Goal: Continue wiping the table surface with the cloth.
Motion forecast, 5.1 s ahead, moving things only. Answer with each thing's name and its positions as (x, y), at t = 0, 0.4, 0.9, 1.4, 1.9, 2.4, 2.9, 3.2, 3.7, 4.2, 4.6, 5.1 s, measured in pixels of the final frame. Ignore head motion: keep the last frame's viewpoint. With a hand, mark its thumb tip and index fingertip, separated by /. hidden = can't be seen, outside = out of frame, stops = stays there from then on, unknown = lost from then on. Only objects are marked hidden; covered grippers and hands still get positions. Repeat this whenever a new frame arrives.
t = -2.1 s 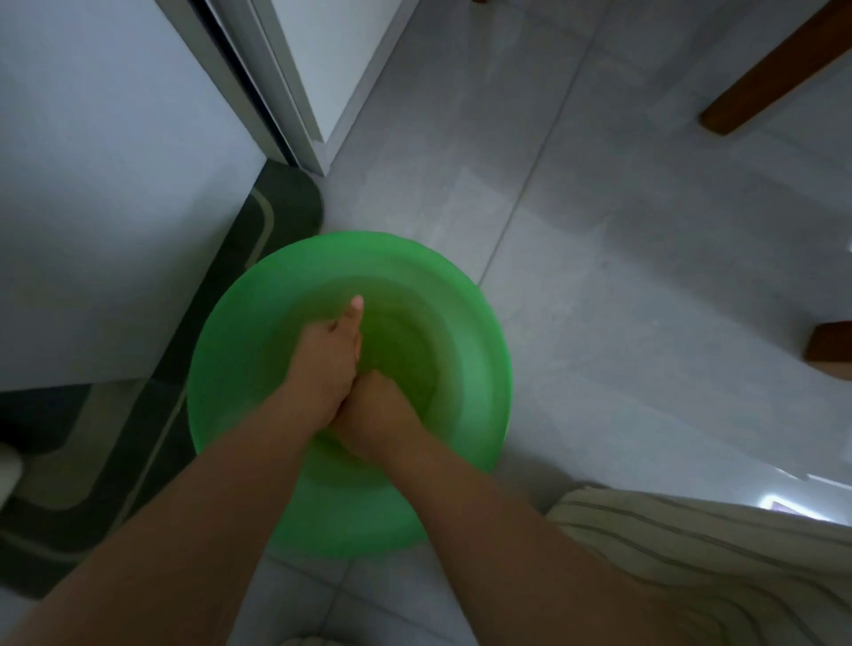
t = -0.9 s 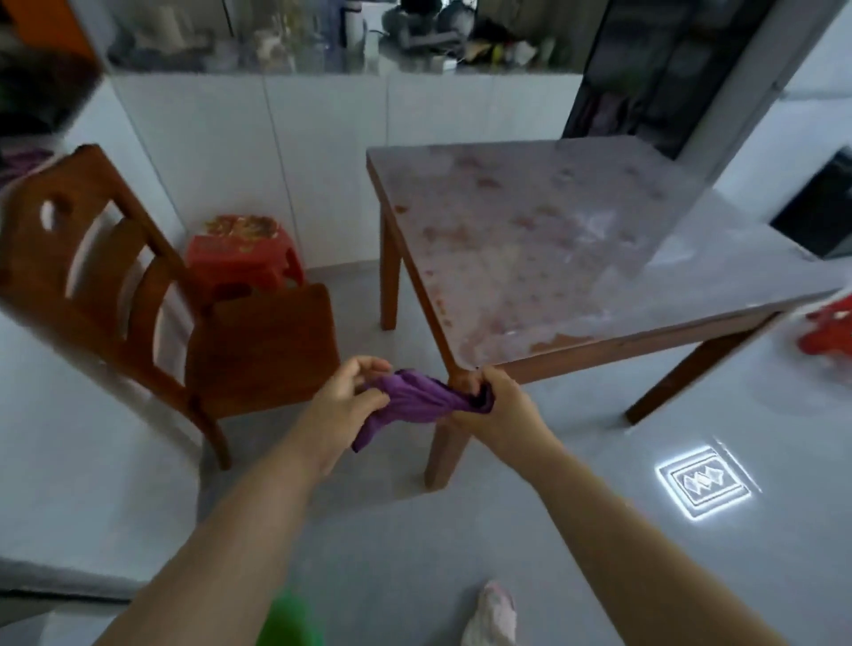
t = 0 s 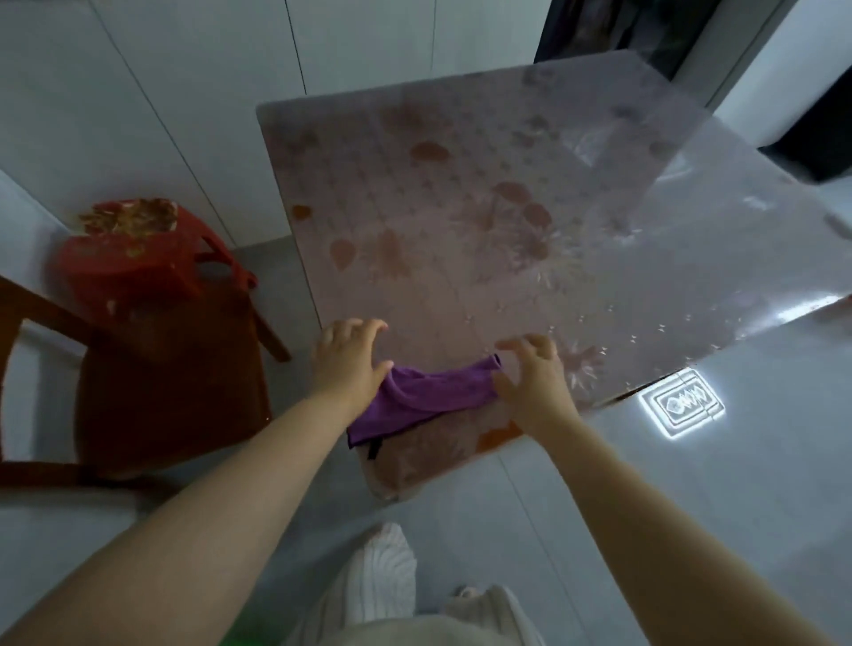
purple cloth: (426, 397) (407, 378) (449, 251) (441, 285) (434, 413) (496, 298) (532, 353) (705, 254) (700, 310) (769, 217) (761, 288) (779, 195)
left hand: (391, 355)/(382, 323) (386, 398)/(392, 383) (403, 221)/(413, 241) (384, 258)/(390, 267) (347, 404)/(355, 364) (321, 399)/(317, 362) (482, 371)/(462, 349) (520, 400)/(498, 372) (649, 399)/(625, 367) (716, 335)/(688, 316) (742, 313)/(718, 291) (783, 280)/(742, 284)
right hand: (495, 370)/(499, 348) (425, 393)/(421, 394) (504, 216)/(504, 243) (483, 316)/(475, 293) (355, 444)/(352, 414) (481, 306)/(488, 271) (536, 375)/(507, 357) (676, 246)/(683, 228) (693, 317)/(672, 289) (740, 207)/(735, 186) (769, 308)/(733, 290) (772, 195)/(749, 180)

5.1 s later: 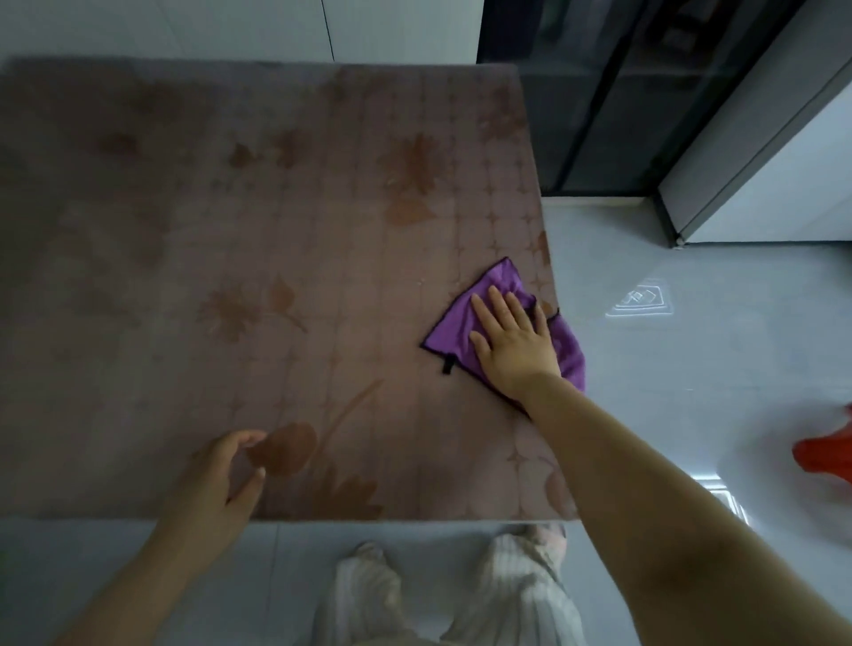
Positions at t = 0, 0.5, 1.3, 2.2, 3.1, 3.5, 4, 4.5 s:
purple cloth: (499, 330) (515, 400) (482, 259) (402, 196) (371, 302) (347, 187) (251, 298) (395, 220)
left hand: (272, 467)/(263, 443) (509, 384)/(468, 365) (446, 270)/(402, 273) (454, 215)/(421, 253) (461, 302)/(430, 341) (424, 302)/(391, 345) (422, 334)/(389, 374) (440, 317)/(402, 360)
right hand: (472, 328)/(478, 293) (518, 429)/(477, 400) (489, 269)/(458, 266) (419, 216)/(382, 230) (410, 332)/(363, 345) (358, 195)/(325, 199) (264, 337)/(215, 339) (409, 232)/(372, 244)

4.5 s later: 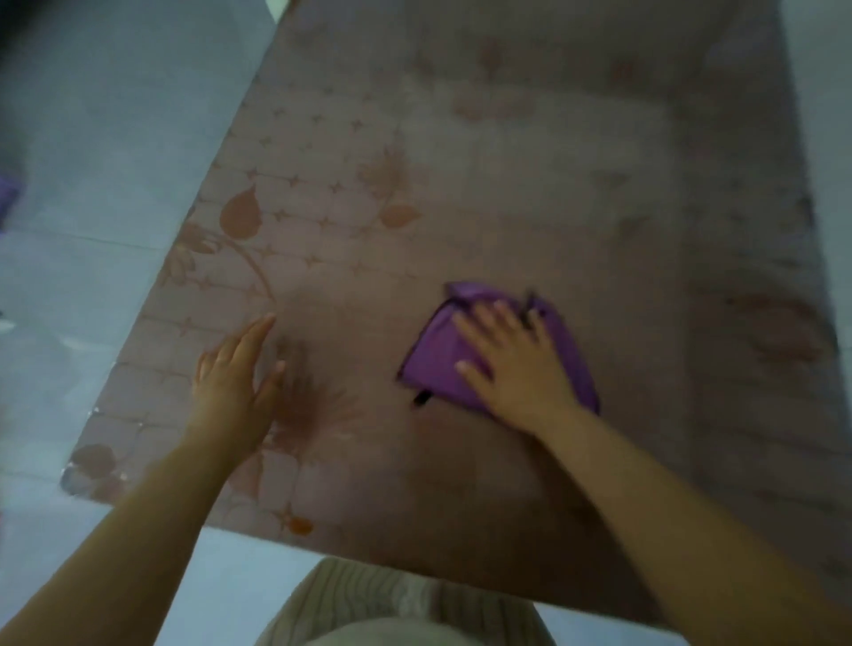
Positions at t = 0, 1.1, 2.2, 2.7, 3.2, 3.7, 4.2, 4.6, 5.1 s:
purple cloth: (490, 353) (755, 510) (590, 541) (778, 275) (688, 360) (797, 255) (721, 163) (695, 190) outside
left hand: (285, 361)/(272, 321) outside/(785, 436) (619, 519)/(511, 522) (823, 255)/(765, 212) (682, 337)/(639, 376) (800, 242)/(716, 253) (747, 418)/(708, 445) (712, 308)/(671, 310) (700, 140)/(669, 140)
right hand: (463, 366)/(462, 322) outside (767, 358)/(726, 310) (761, 202)/(724, 170) (729, 133)/(687, 110) (786, 239)/(743, 235) (713, 183)/(665, 177) (697, 235)/(653, 218) outside

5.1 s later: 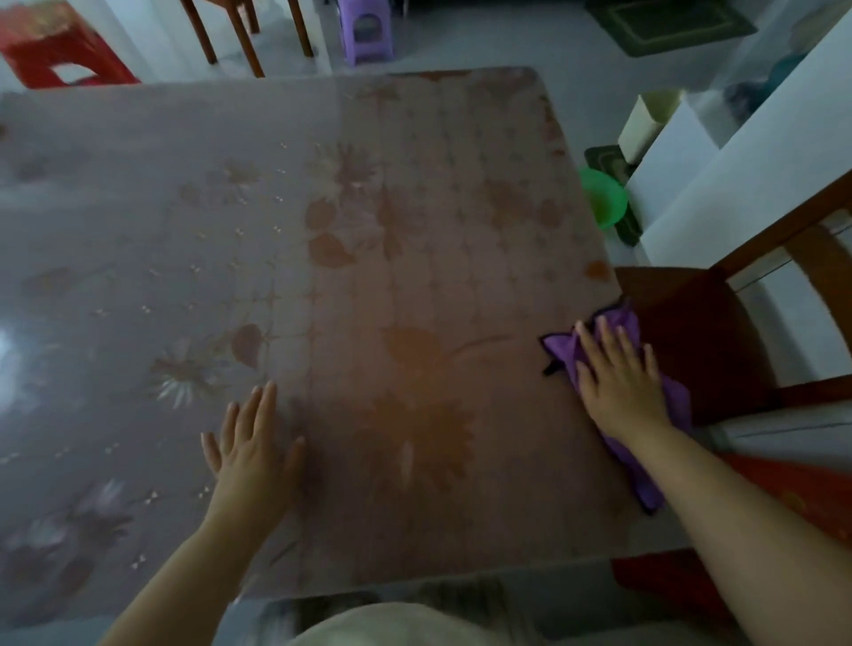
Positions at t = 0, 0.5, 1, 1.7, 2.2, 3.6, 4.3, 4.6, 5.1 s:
purple cloth: (619, 393) (454, 472) (580, 347) (585, 345) (512, 250) (492, 86) (379, 108) (304, 194) (343, 230)
left hand: (298, 431)/(264, 381) (349, 403)/(320, 352) (449, 414)/(408, 373) (515, 462)/(444, 433) (507, 410)/(444, 408) (481, 211)/(440, 220) (491, 270)/(446, 318) (474, 298)/(431, 333) (427, 289)/(381, 314)
right hand: (576, 365)/(580, 332) (409, 518)/(385, 470) (559, 369)/(527, 334) (538, 391)/(504, 357) (495, 261)/(447, 247) (455, 93)/(433, 81) (356, 117)/(326, 111) (290, 239)/(253, 232) (355, 255)/(317, 263)

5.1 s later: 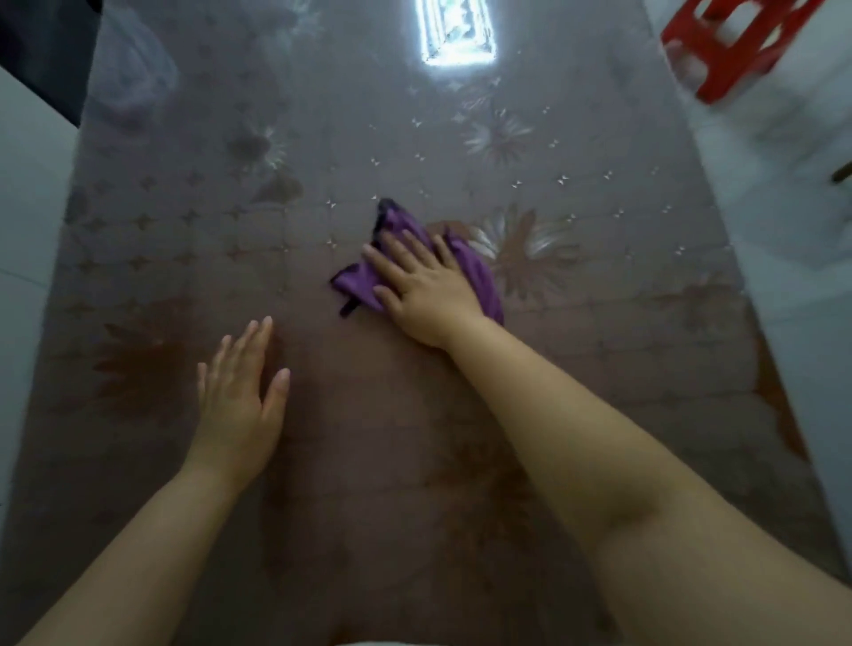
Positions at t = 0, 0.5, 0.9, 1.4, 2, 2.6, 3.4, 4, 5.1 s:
purple cloth: (419, 270) (386, 230) (334, 314) (362, 222) (463, 241) (692, 432) (770, 384) (584, 161) outside
left hand: (286, 372)/(268, 319) (276, 367)/(253, 317) (317, 345)/(295, 291) (396, 213)/(361, 168) (487, 229)/(442, 189) (719, 415)/(664, 342) (824, 358)/(725, 316) (601, 117)/(541, 112) outside
right hand: (376, 287)/(366, 246) (313, 241)/(310, 201) (297, 358)/(266, 315) (569, 391)/(553, 362) (674, 413)/(665, 354) outside outside outside outside

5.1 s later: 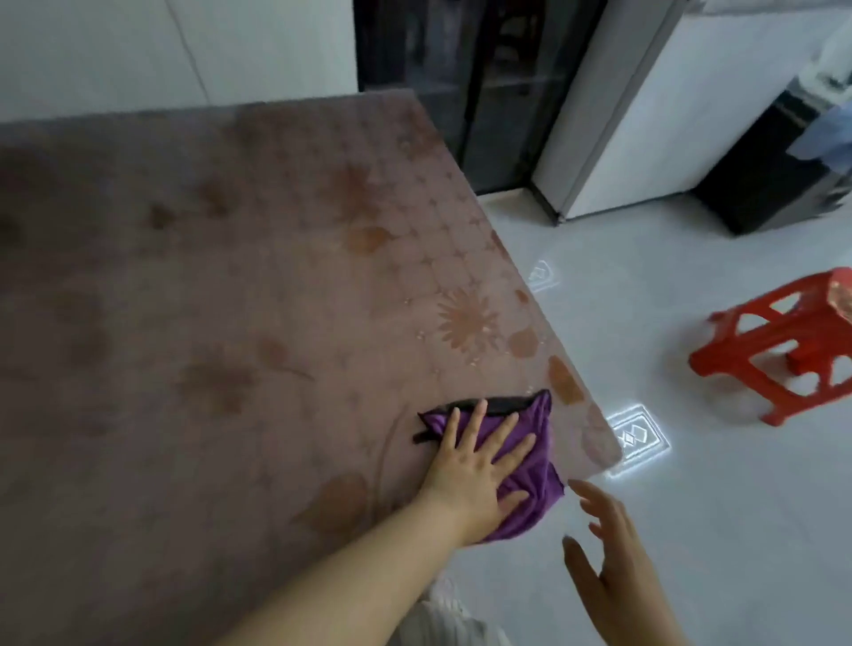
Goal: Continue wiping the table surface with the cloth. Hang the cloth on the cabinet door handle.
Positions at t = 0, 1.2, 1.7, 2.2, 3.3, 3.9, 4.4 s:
purple cloth: (499, 464) outside outside hidden hidden hidden hidden
left hand: (530, 487)/(534, 429) outside outside unknown
right hand: (562, 540)/(560, 483) outside outside unknown

